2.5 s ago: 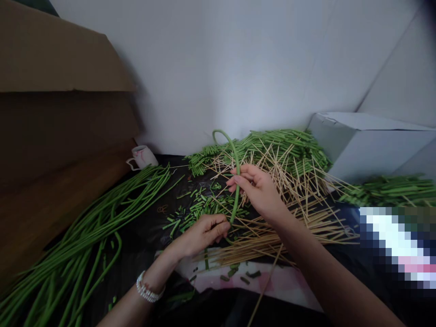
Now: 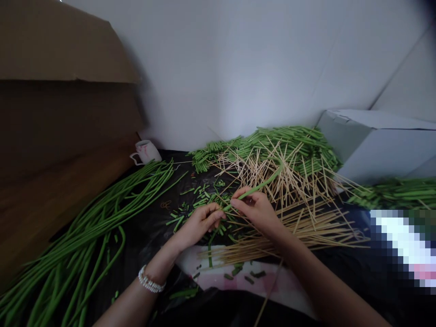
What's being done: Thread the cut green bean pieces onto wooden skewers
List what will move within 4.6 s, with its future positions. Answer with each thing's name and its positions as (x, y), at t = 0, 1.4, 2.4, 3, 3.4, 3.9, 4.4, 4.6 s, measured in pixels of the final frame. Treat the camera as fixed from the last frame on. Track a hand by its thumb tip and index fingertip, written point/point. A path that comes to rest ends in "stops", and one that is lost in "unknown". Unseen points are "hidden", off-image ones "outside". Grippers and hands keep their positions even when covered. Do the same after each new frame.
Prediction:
long green bean: (262, 185) (263, 194) (251, 193) (247, 204) (238, 212) (241, 202) (238, 207) (232, 211)
left hand: (225, 211)/(225, 219) (222, 208)/(220, 217) (219, 204)/(217, 215) (217, 203)/(216, 212) (212, 198)/(213, 208) (227, 215)/(225, 223) (202, 193)/(202, 202) (213, 198)/(214, 207)
right hand: (230, 203)/(233, 201) (230, 202)/(235, 203) (229, 202)/(232, 204) (227, 206)/(231, 208) (222, 215)/(224, 216) (227, 207)/(233, 208) (222, 212)/(227, 214) (221, 215)/(223, 216)

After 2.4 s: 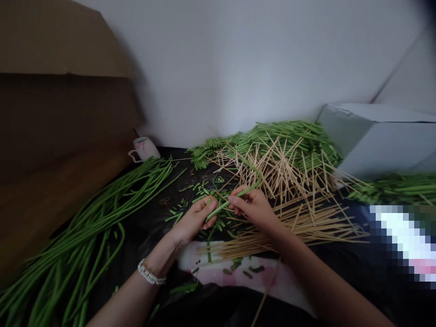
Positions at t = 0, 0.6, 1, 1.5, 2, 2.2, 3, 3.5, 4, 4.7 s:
long green bean: (249, 189) (242, 201) (232, 209) (235, 200) (233, 204) (228, 208) (230, 200) (221, 202) (218, 208) (208, 209)
left hand: (217, 201)/(215, 211) (214, 200)/(214, 209) (210, 195)/(211, 205) (225, 212)/(223, 219) (200, 189)/(199, 198) (211, 195)/(212, 203) (217, 203)/(215, 208) (221, 207)/(219, 206) (223, 211)/(222, 214) (223, 206)/(218, 207)
right hand: (226, 199)/(230, 200) (225, 202)/(228, 204) (219, 212)/(221, 212) (225, 203)/(230, 204) (220, 209)/(224, 210) (219, 212)/(221, 213) (222, 204)/(226, 205) (221, 208)/(223, 206) (224, 204)/(228, 204) (229, 211)/(221, 208)

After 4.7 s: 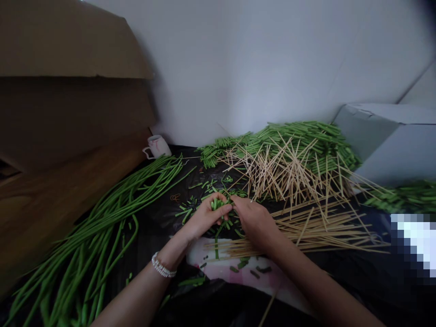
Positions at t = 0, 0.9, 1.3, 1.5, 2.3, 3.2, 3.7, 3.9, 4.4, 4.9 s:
long green bean: (219, 205) (165, 185) (190, 192) (191, 189) (177, 198) stops
long green bean: hidden hidden hidden hidden hidden (191, 177) (201, 193) (222, 175) (282, 179) (269, 193)
left hand: (233, 204)/(228, 204) (175, 180)/(175, 185) (200, 193)/(199, 194) (202, 187)/(200, 187) (158, 190)/(158, 192) (204, 191)/(209, 186) (221, 212)/(232, 204) (226, 213)/(238, 205) (229, 206)/(231, 205) (204, 183)/(203, 184)
right hand: (238, 209)/(230, 206) (237, 202)/(232, 206) (237, 203)/(232, 209) (237, 204)/(232, 207) (236, 206)/(231, 209) (234, 206)/(236, 188) (236, 204)/(235, 196) (253, 186)/(250, 194) (256, 182)/(251, 188) (236, 197)/(239, 209)

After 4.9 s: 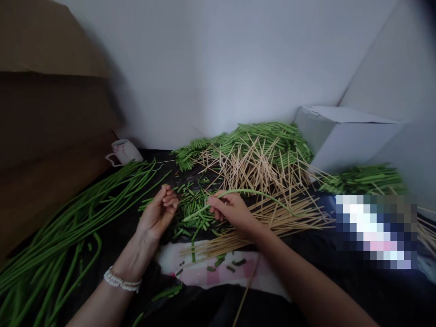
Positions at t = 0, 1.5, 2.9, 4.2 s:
left hand: (176, 189)/(175, 190) (205, 209)/(208, 215) (204, 213)/(207, 220) (204, 211)/(202, 218)

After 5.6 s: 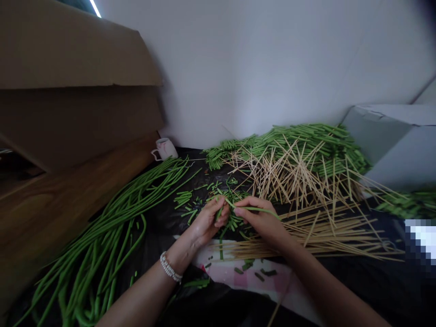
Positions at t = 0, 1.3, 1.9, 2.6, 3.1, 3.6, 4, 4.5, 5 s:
long green bean: (249, 208) (240, 206) (234, 209) (224, 205) (222, 210) (203, 198) hidden hidden hidden
left hand: (228, 199)/(223, 208) (225, 197)/(222, 206) (233, 204)/(231, 210) (215, 189)/(214, 201) (235, 211)/(231, 216) (215, 189)/(215, 192) (191, 189)/(189, 190) (178, 180)/(180, 181) (174, 158)/(177, 157)
right hand: (237, 210)/(235, 210) (237, 209)/(238, 211) (239, 207)/(239, 207) (239, 211)/(236, 219) (239, 215)/(238, 222) (238, 210)/(240, 214) (236, 214)/(238, 217) (237, 216)/(237, 220) (239, 209)/(238, 213)

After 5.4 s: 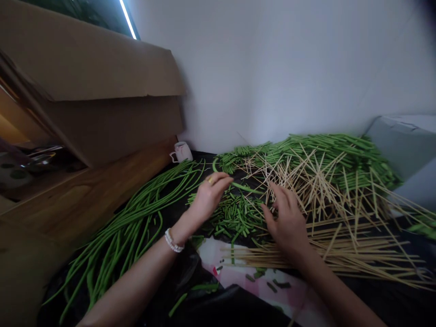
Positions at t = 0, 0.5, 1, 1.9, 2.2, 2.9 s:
long green bean: (225, 182) (315, 184) (286, 186) (274, 200) (273, 200) (280, 201)
left hand: (226, 185)/(234, 180) (238, 192)/(243, 194) (253, 215)/(253, 218) (246, 205)/(249, 203) (252, 216)/(246, 226) (225, 187)/(224, 196)
right hand: (266, 205)/(268, 186) (276, 194)/(272, 191) (261, 201)/(262, 203) (257, 205)/(260, 209) (259, 202)/(261, 205) (256, 207)/(258, 209)

